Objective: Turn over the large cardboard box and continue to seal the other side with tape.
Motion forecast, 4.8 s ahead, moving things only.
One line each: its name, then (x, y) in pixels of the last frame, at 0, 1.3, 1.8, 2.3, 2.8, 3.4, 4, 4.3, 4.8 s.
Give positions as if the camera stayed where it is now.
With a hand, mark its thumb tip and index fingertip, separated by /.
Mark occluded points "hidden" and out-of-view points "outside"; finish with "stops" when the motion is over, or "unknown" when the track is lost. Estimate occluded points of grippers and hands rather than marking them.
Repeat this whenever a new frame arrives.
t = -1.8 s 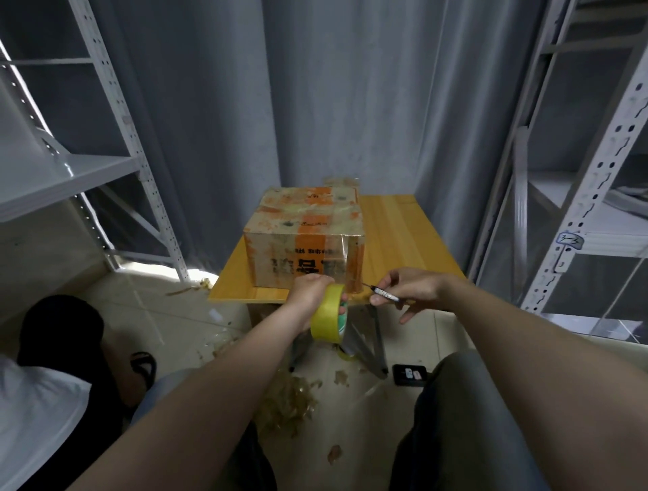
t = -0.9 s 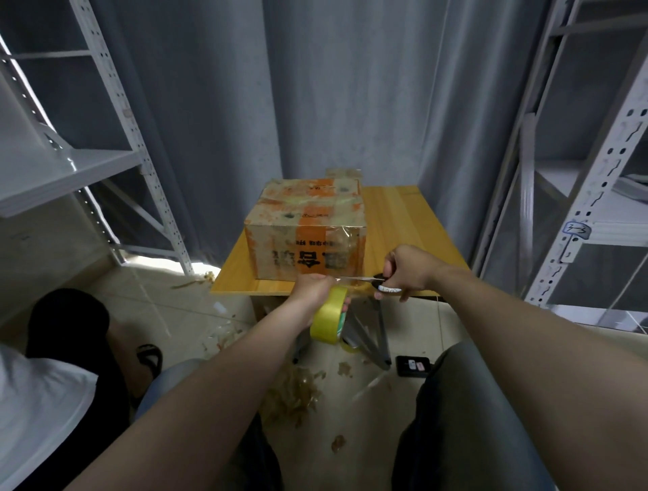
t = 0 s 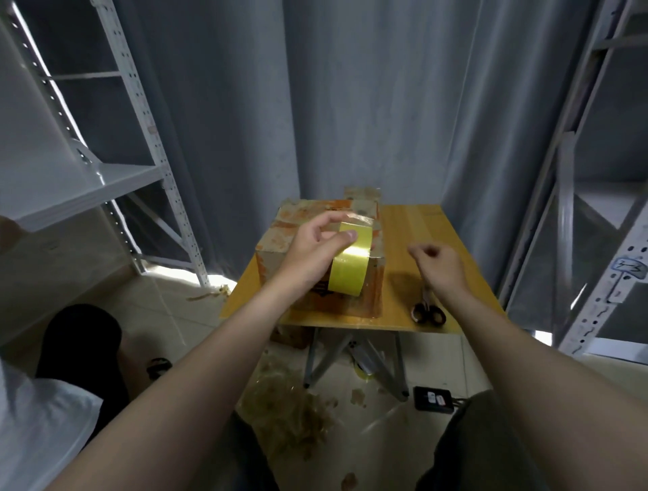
large orange cardboard box: (309, 253) (309, 253) (321, 258) (326, 255) (327, 250) (324, 251) (327, 249) (326, 251) (318, 254)
yellow tape roll: (350, 259) (364, 298) (360, 331) (431, 305) (445, 268) (436, 268) stops
left hand: (356, 232)/(352, 219) (327, 234)/(338, 236) (326, 262)/(336, 246) (335, 245)/(340, 238) (364, 269)/(366, 240) (330, 232)/(329, 243) (327, 233)/(329, 230) (326, 232)/(327, 229) (319, 237)/(327, 235)
right hand: (409, 246)/(409, 260) (355, 262)/(393, 216) (353, 316)/(367, 273) (434, 275)/(441, 266) (430, 266)/(441, 257) (347, 220)/(359, 217) (346, 260)/(401, 251) (342, 302)/(399, 258) (362, 222)/(385, 201)

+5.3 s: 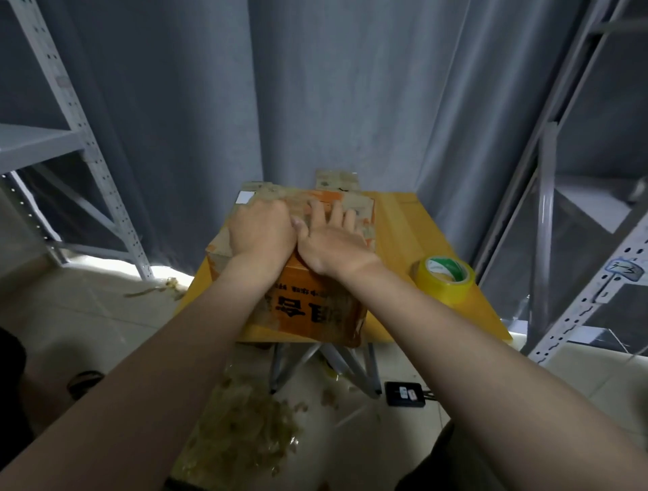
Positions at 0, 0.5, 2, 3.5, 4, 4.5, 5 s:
large orange cardboard box: (297, 265) (297, 266) (303, 220) (305, 242) (304, 241) (292, 265) (288, 274)
left hand: (281, 215)/(274, 223) (298, 226)/(296, 210) (214, 117)/(196, 155) (290, 156)/(275, 161) (273, 142)/(247, 157) (226, 219)/(232, 219) (264, 228)/(265, 217)
right hand: (297, 217)/(313, 200) (310, 205)/(331, 186) (382, 108)/(371, 147) (353, 149)/(352, 151) (346, 138)/(360, 154) (356, 193)/(369, 208) (295, 238)/(316, 217)

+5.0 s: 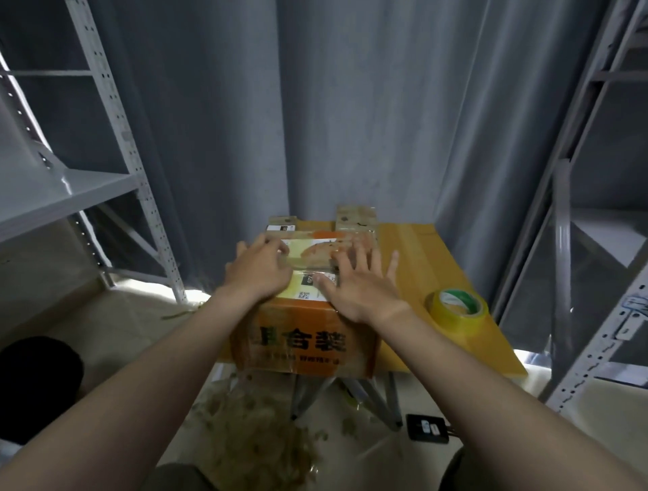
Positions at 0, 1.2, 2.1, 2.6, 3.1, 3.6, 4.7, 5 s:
large orange cardboard box: (309, 304) (315, 308) (324, 281) (322, 284) (326, 284) (324, 286) (455, 165) (455, 190)
left hand: (289, 262)/(290, 252) (308, 236)/(280, 229) (262, 207)/(258, 192) (274, 209)/(253, 212) (274, 207)/(253, 218) (255, 241)/(232, 255) (378, 176)/(369, 174) (403, 194)/(393, 186)
right hand: (316, 272)/(335, 253) (348, 223)/(351, 225) (359, 188)/(393, 174) (360, 194)/(374, 209) (368, 196)/(389, 219) (391, 243)/(395, 247) (534, 186)/(541, 188) (516, 199)/(521, 204)

